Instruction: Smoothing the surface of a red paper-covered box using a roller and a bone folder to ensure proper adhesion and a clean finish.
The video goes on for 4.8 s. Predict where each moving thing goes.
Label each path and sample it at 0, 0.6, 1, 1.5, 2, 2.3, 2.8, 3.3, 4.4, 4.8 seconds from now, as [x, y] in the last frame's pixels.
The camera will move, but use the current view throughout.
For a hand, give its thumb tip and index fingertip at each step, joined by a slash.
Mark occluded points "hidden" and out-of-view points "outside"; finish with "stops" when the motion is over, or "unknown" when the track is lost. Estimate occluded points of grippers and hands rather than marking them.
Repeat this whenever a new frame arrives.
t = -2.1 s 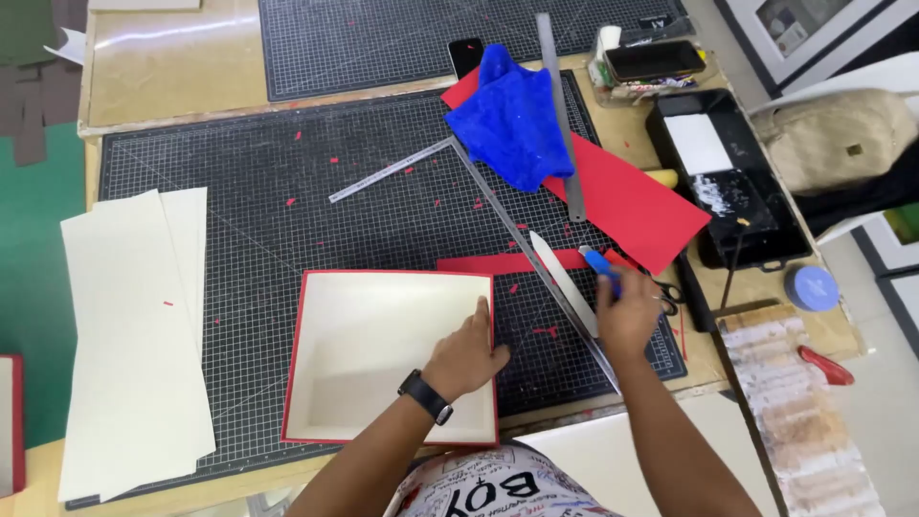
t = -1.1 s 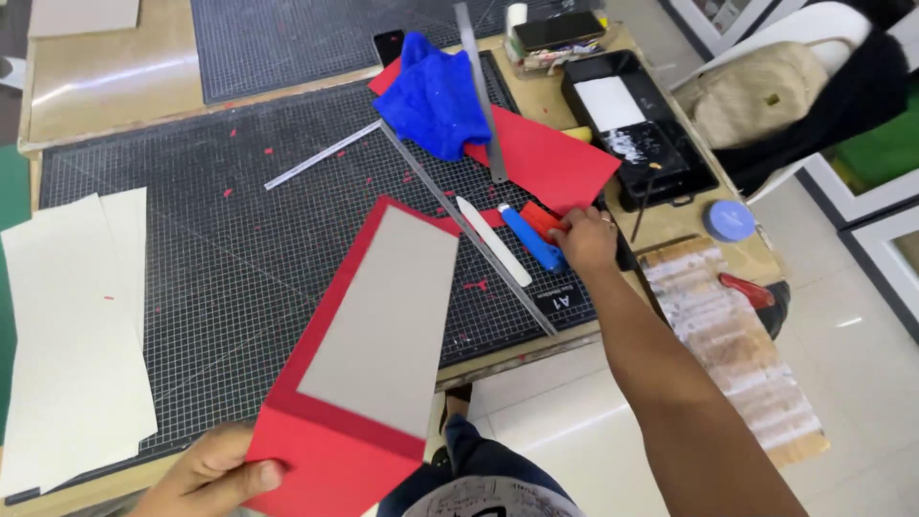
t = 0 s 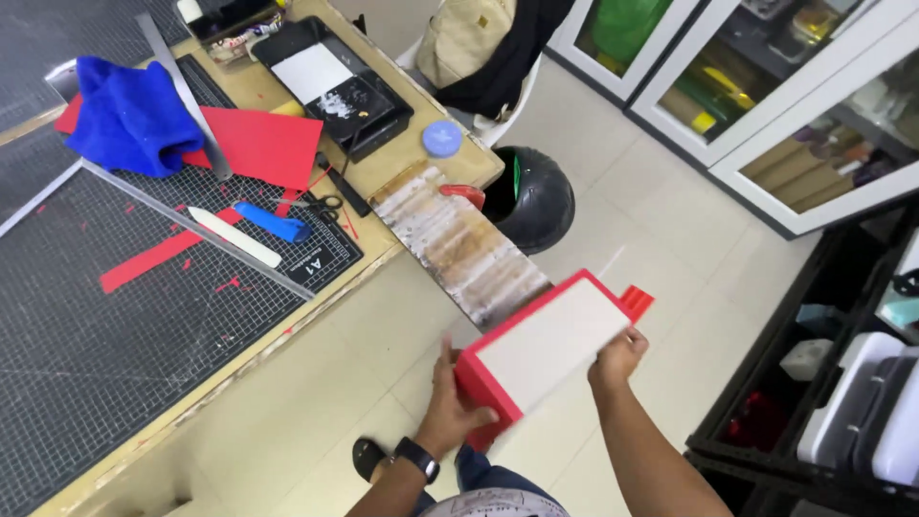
red paper-covered box: [543, 356] [511, 300] [523, 285] [518, 286] [524, 274] [525, 281] [521, 286] [537, 272] stops
small red plastic scraper: [635, 303] [574, 231] [517, 237] [524, 223] [461, 294] [469, 281] [500, 249] [459, 296] [481, 260] [463, 298]
left hand: [497, 416]/[441, 338] [479, 369]/[458, 345] [501, 353]/[474, 326] [481, 343]/[462, 320] [477, 338]/[463, 310] [481, 340]/[465, 316] [478, 338]/[463, 317] [484, 335]/[471, 317] [482, 333]/[468, 321] [481, 332]/[459, 320]
right hand: [618, 319]/[628, 330] [590, 239]/[592, 230] [534, 249]/[528, 223] [541, 241]/[537, 216] [478, 312]/[468, 286] [478, 306]/[475, 274] [520, 270]/[516, 258] [465, 325]/[464, 283] [495, 281]/[487, 256] [468, 324]/[476, 292]

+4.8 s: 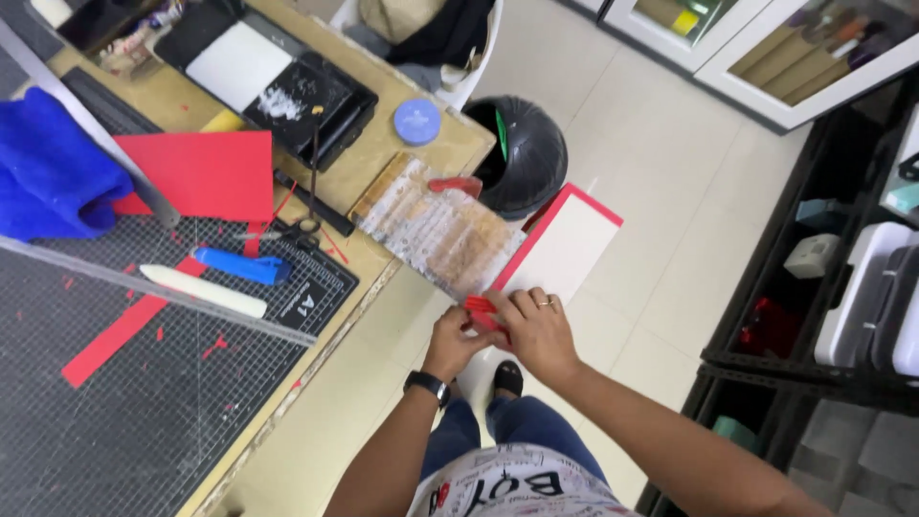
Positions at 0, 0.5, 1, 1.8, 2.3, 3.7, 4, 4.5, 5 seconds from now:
red paper-covered box: [553, 257] [544, 272] [545, 268] [545, 268] [545, 269] [550, 262] [548, 265] [505, 326] [503, 333]
small red plastic scraper: [480, 307] [540, 235] [522, 267] [526, 258] [530, 260] [489, 308] [481, 315] [503, 254] [473, 303]
left hand: [505, 336]/[477, 325] [506, 339]/[476, 328] [502, 335]/[480, 321] [510, 330]/[470, 286] [512, 334]/[475, 290] [501, 331]/[484, 319] [503, 337]/[486, 323] [465, 391]/[450, 376] [460, 400]/[446, 383]
right hand: [490, 333]/[492, 297] [546, 254]/[552, 226] [532, 287]/[532, 262] [537, 277]/[536, 255] [540, 278]/[541, 253] [493, 323]/[494, 297] [494, 322]/[486, 300] [524, 274]/[520, 249] [503, 317]/[483, 290]

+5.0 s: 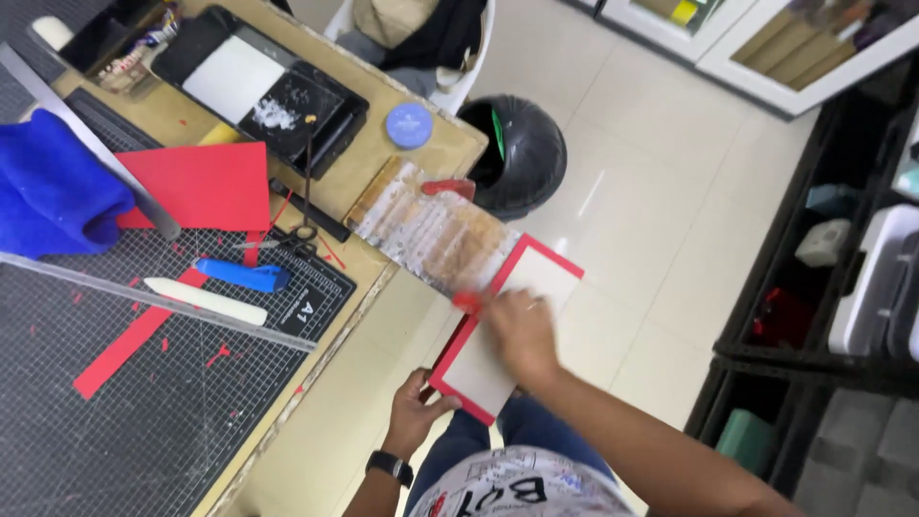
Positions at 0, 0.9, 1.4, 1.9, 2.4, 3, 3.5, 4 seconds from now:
small red plastic scraper: [470, 302] [528, 257] [530, 255] [529, 254] [498, 271] [520, 242] [543, 212] [491, 269]
right hand: [500, 314]/[479, 288] [541, 277]/[543, 251] [569, 281]/[549, 250] [555, 276]/[544, 251] [522, 289]/[508, 262] [540, 265]/[538, 234] [551, 224]/[557, 211] [505, 277]/[503, 261]

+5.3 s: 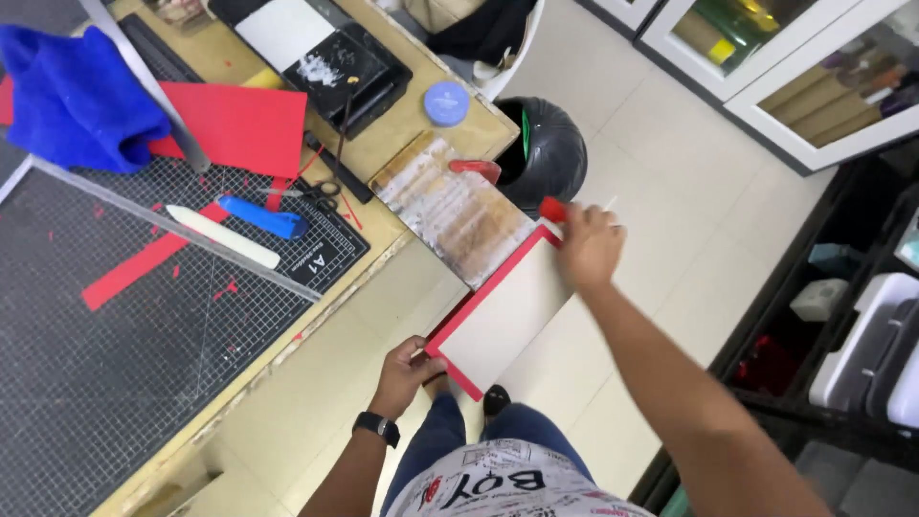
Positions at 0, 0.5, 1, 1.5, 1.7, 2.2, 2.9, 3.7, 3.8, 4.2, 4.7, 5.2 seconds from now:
red paper-covered box: [500, 310] [605, 366] outside outside outside outside [38, 392] [40, 396] stops
small red plastic scraper: [553, 211] [706, 333] [574, 442] [288, 278] [235, 252] [191, 223] stops
white bone folder: [223, 236] [223, 236] [223, 236] [223, 236] [223, 236] [213, 210] [133, 203] [62, 217] [61, 220] [43, 238] [46, 209] [45, 229]
left hand: [446, 369]/[435, 362] [556, 423]/[540, 411] outside outside outside [93, 384]/[95, 376] outside outside outside outside outside outside
right hand: [569, 240]/[568, 221] [700, 351]/[709, 337] [545, 433]/[545, 423] [300, 297]/[292, 252] [257, 261]/[237, 225] [216, 224]/[217, 209] [118, 199]/[125, 202] [33, 230]/outside [39, 235]/outside [15, 248]/outside [26, 226]/[7, 240] [21, 240]/outside

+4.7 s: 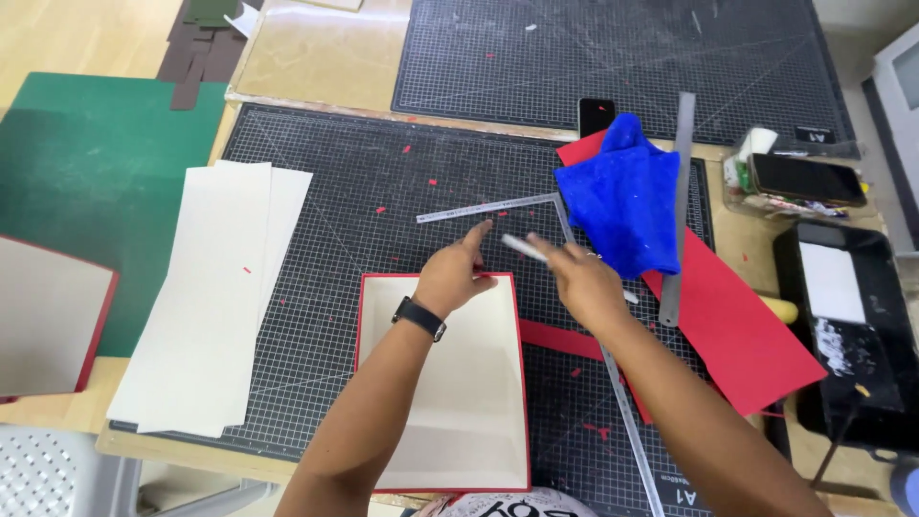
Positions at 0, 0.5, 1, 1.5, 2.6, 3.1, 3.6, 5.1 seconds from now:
red paper-covered box: [442, 382] [441, 381] [442, 380] [443, 379] [454, 344] [452, 352] [447, 349] [461, 354]
white bone folder: [569, 267] [565, 288] [573, 275] [558, 299] [627, 408] [611, 390] [621, 400] [654, 362]
left hand: [494, 283]/[488, 224] [491, 283]/[486, 223] [495, 282]/[487, 222] [502, 278]/[491, 225] [422, 258]/[427, 214] [523, 325]/[546, 273] [556, 346]/[556, 288] [561, 345]/[566, 289]
right hand: [556, 274]/[530, 264] [553, 287]/[541, 248] [559, 280]/[532, 239] [551, 314]/[544, 270] [604, 397]/[600, 369] [612, 406]/[614, 359] [615, 399]/[597, 366] [655, 391]/[662, 351]

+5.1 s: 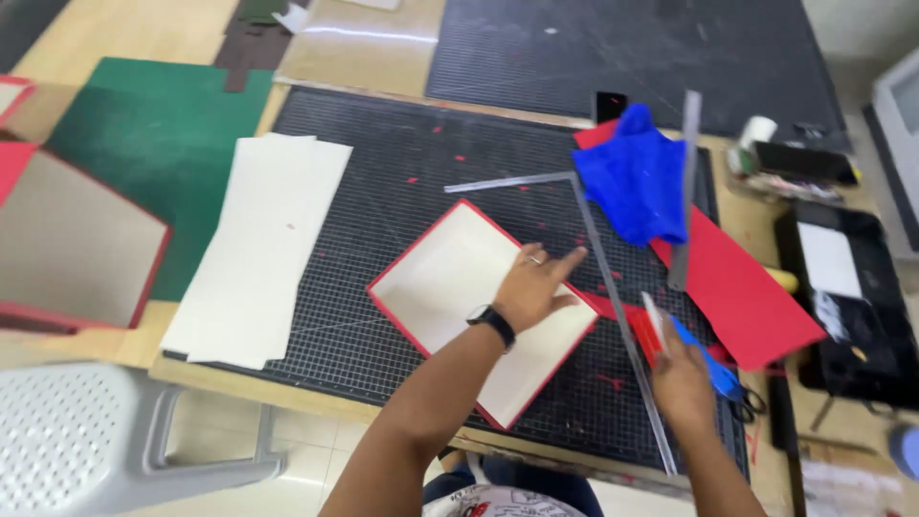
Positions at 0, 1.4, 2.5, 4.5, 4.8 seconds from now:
red paper-covered box: [482, 312] [329, 167] [87, 217] stops
white bone folder: [661, 330] hidden hidden [619, 326] [619, 326]
flat grey cover board with red edges: hidden outside outside [392, 185] [412, 196]
left hand: [576, 304]/[582, 250] [94, 397]/[94, 376] outside outside [229, 92]/[260, 60]
right hand: [661, 356]/[668, 319] [365, 154]/[370, 128] [147, 206]/[167, 205] [618, 207]/[633, 132] [622, 167]/[659, 87]

